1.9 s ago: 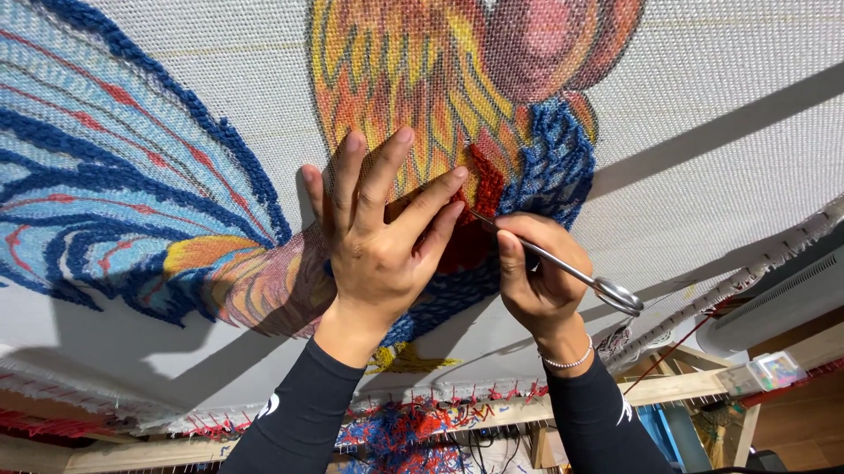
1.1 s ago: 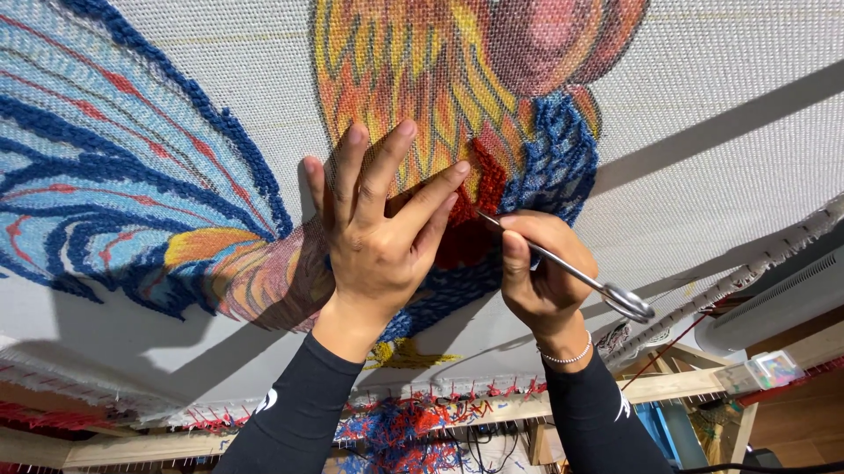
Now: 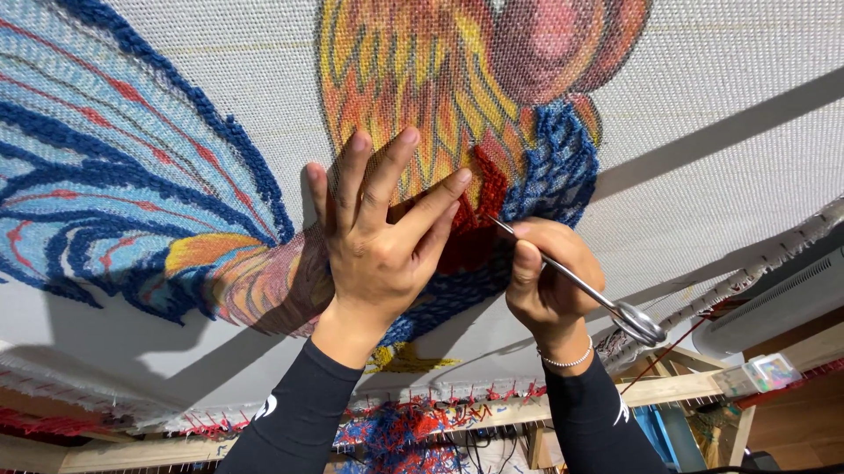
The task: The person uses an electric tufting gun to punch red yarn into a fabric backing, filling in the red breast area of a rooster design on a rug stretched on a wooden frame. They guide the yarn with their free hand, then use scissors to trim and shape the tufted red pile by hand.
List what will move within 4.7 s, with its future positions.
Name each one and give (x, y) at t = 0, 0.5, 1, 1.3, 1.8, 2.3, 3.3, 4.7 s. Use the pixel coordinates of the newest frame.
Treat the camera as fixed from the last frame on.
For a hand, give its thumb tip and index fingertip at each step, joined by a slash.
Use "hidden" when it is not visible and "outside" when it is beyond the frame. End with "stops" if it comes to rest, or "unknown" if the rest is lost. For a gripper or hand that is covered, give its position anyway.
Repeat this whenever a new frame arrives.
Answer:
silver metal scissors: (583, 284) (586, 283) (555, 274) (570, 277) (564, 273) (566, 277) (559, 290) (563, 286)
left hand: (453, 201)/(465, 172) (469, 204)/(470, 179) (466, 201)/(466, 176) (469, 202)/(463, 173) (471, 204)/(465, 175) (473, 205)/(467, 176) (482, 203)/(466, 174) (482, 201)/(468, 173)
right hand: (521, 241)/(525, 231) (516, 235)/(522, 227) (505, 223)/(511, 219) (516, 231)/(521, 225) (508, 224)/(516, 220) (509, 224)/(517, 220) (503, 235)/(515, 228) (509, 234)/(521, 227)

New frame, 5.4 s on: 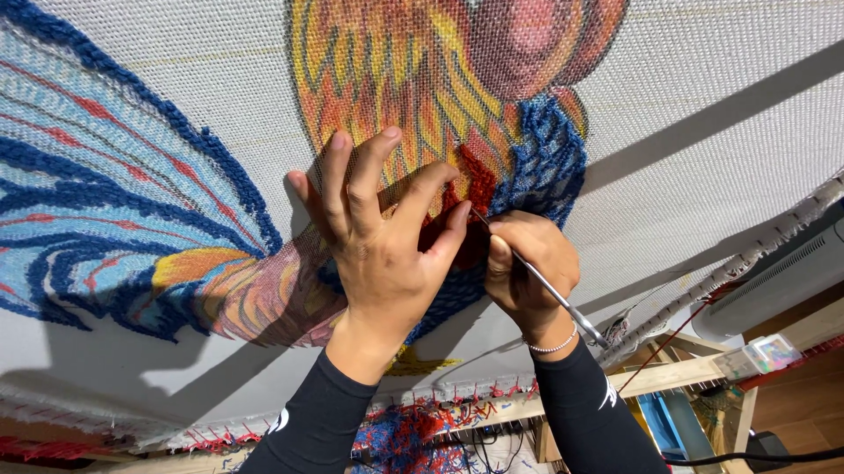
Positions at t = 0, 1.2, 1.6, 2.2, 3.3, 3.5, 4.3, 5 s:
silver metal scissors: (546, 283) (568, 283) (573, 286) (600, 298) (588, 333) (568, 334) (482, 321) (456, 309)
left hand: (464, 202)/(447, 177) (475, 211)/(454, 181) (479, 209)/(448, 182) (435, 225)/(455, 181) (429, 300)/(372, 257) (436, 318)/(396, 273) (421, 311)/(387, 267) (397, 288)/(367, 251)
right hand: (490, 233)/(500, 224) (513, 232)/(520, 226) (517, 240)/(525, 232) (540, 252)/(542, 243) (535, 295)/(540, 280) (522, 298)/(526, 283) (443, 288)/(444, 278) (410, 269)/(413, 260)

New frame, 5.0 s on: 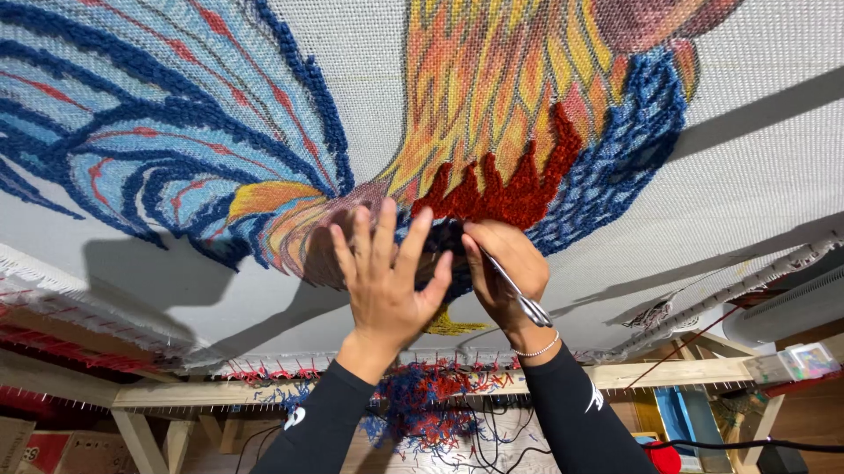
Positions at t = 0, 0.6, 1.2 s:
left hand: (447, 254)/(426, 212) (446, 219)/(414, 171) (448, 215)/(412, 171)

